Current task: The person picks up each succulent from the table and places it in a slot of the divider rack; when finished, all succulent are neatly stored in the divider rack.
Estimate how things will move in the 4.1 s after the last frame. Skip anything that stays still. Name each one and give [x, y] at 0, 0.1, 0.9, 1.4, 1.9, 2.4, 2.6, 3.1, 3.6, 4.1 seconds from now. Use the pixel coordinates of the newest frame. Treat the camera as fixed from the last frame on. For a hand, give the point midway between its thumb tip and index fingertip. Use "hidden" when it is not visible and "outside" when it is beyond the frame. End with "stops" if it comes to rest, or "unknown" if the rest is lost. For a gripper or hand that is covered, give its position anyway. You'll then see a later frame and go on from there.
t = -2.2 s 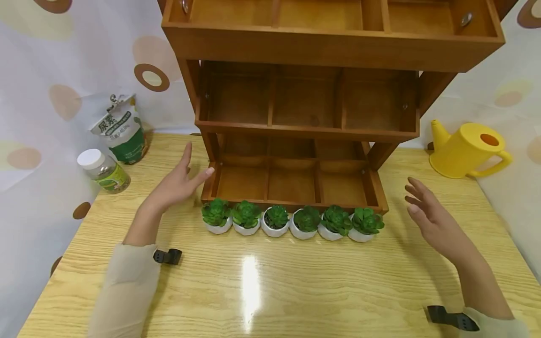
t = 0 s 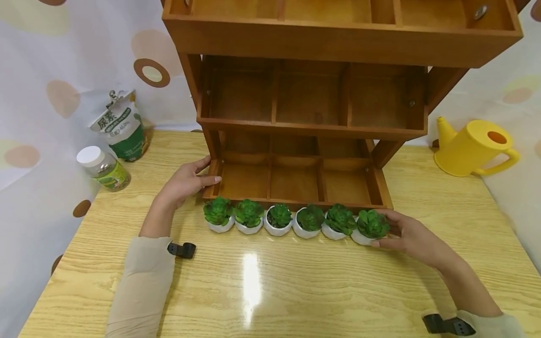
green succulent in white pot: [370, 227] [371, 227] [383, 221] [389, 202] [381, 184] [373, 176] [370, 174] [364, 174] [345, 174] [341, 177]
right hand: [371, 222] [372, 222] [387, 218] [392, 201] [385, 181] [379, 174] [378, 173] [371, 173] [352, 171] [350, 176]

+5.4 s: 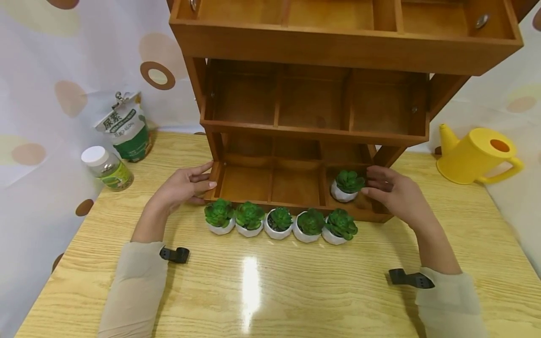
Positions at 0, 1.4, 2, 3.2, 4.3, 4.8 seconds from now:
green succulent in white pot: [339, 226] [339, 226] [339, 226] [340, 231] [352, 220] [355, 208]
right hand: [366, 178] [384, 208] [365, 219] [342, 228] [355, 217] [359, 205]

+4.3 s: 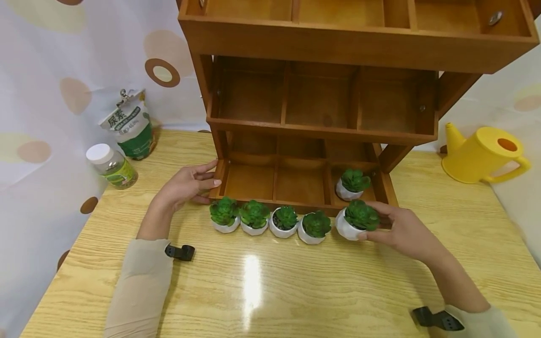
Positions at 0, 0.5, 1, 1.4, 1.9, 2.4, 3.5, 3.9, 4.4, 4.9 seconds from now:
green succulent in white pot: [358, 220] [361, 208] [350, 197] [341, 191] [327, 184] [313, 182] [299, 184] [293, 185] [298, 185] [299, 185]
right hand: [360, 217] [365, 204] [355, 196] [345, 189] [331, 183] [318, 181] [304, 183] [300, 183] [303, 181] [314, 180]

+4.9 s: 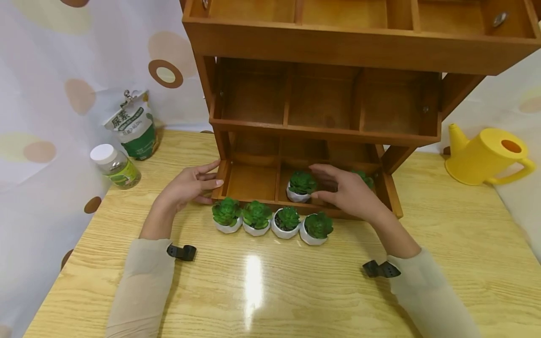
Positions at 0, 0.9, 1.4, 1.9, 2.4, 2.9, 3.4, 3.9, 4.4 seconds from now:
right hand: [316, 180] [339, 194] [342, 210] [338, 216] [332, 220] [326, 221] [323, 226] [316, 228] [314, 231]

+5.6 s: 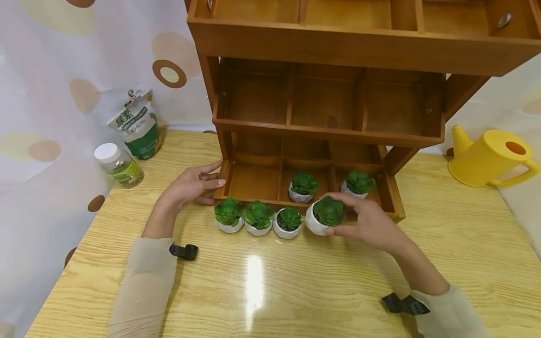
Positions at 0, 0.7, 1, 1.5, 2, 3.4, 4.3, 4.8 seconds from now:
dark green succulent in white pot: [325, 215] [316, 206] [310, 202] [299, 194] [281, 183] [252, 179] [247, 179] [252, 179]
right hand: [327, 213] [317, 204] [312, 201] [301, 193] [285, 182] [256, 177] [252, 177] [261, 168]

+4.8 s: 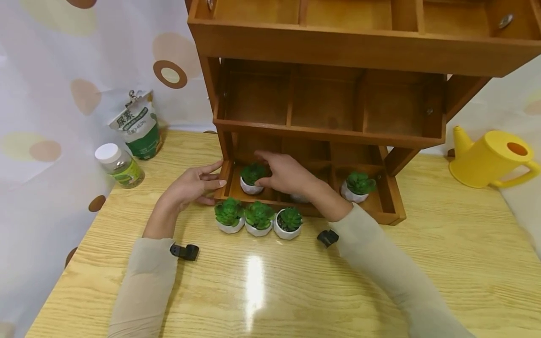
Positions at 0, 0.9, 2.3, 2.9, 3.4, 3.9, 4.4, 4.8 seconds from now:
right hand: [262, 168] [309, 179] [310, 205] [306, 211] [303, 215] [301, 219] [296, 225] [293, 226]

